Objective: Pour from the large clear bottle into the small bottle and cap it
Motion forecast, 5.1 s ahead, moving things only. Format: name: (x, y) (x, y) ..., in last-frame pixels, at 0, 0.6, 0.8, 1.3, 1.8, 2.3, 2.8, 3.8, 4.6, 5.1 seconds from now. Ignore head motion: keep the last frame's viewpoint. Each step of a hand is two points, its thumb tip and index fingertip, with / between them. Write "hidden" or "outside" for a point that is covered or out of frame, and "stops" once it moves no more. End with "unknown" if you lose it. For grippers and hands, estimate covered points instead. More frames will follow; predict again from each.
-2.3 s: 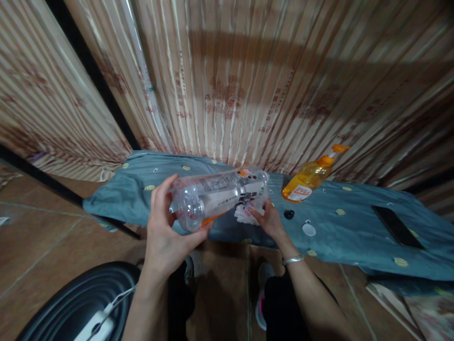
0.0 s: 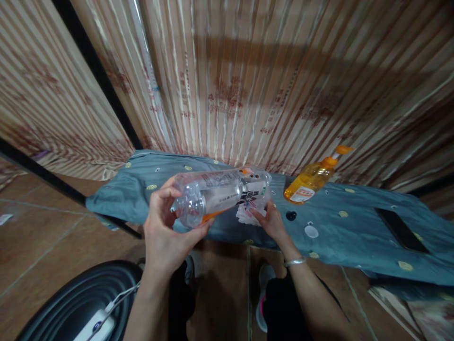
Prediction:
left hand: (212, 218)/(181, 198) (210, 219)/(188, 204) stops

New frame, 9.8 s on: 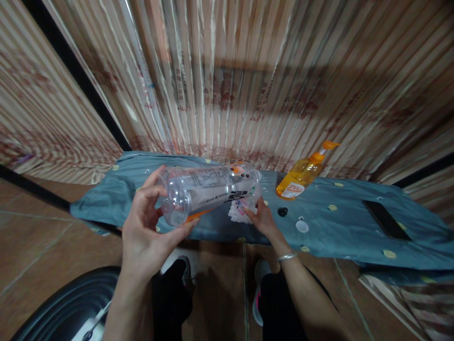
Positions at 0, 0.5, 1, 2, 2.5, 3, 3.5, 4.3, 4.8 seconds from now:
large clear plastic bottle: (210, 189) (211, 188) (213, 183) (209, 181) stops
left hand: (199, 221)/(169, 196) (197, 216)/(170, 193) (200, 212)/(173, 188) (199, 211)/(164, 174) (199, 212)/(164, 167) (198, 210)/(164, 161) (198, 212)/(164, 159) (200, 211)/(166, 157) (202, 210)/(168, 156)

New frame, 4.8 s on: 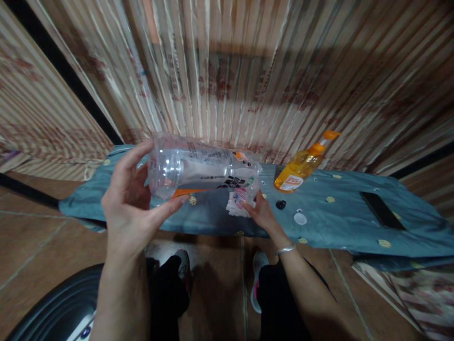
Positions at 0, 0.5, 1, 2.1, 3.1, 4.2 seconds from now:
large clear plastic bottle: (204, 170) (204, 167) (206, 162) (210, 158) (218, 153) (210, 160)
left hand: (196, 206)/(154, 144) (198, 205)/(157, 142) (199, 197)/(157, 133) (201, 194)/(164, 128) (209, 188)/(174, 120) (200, 187)/(162, 145)

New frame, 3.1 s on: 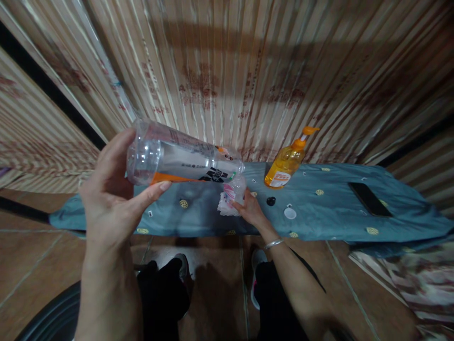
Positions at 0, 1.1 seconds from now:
left hand: (178, 192)/(134, 132) (170, 191)/(131, 155)

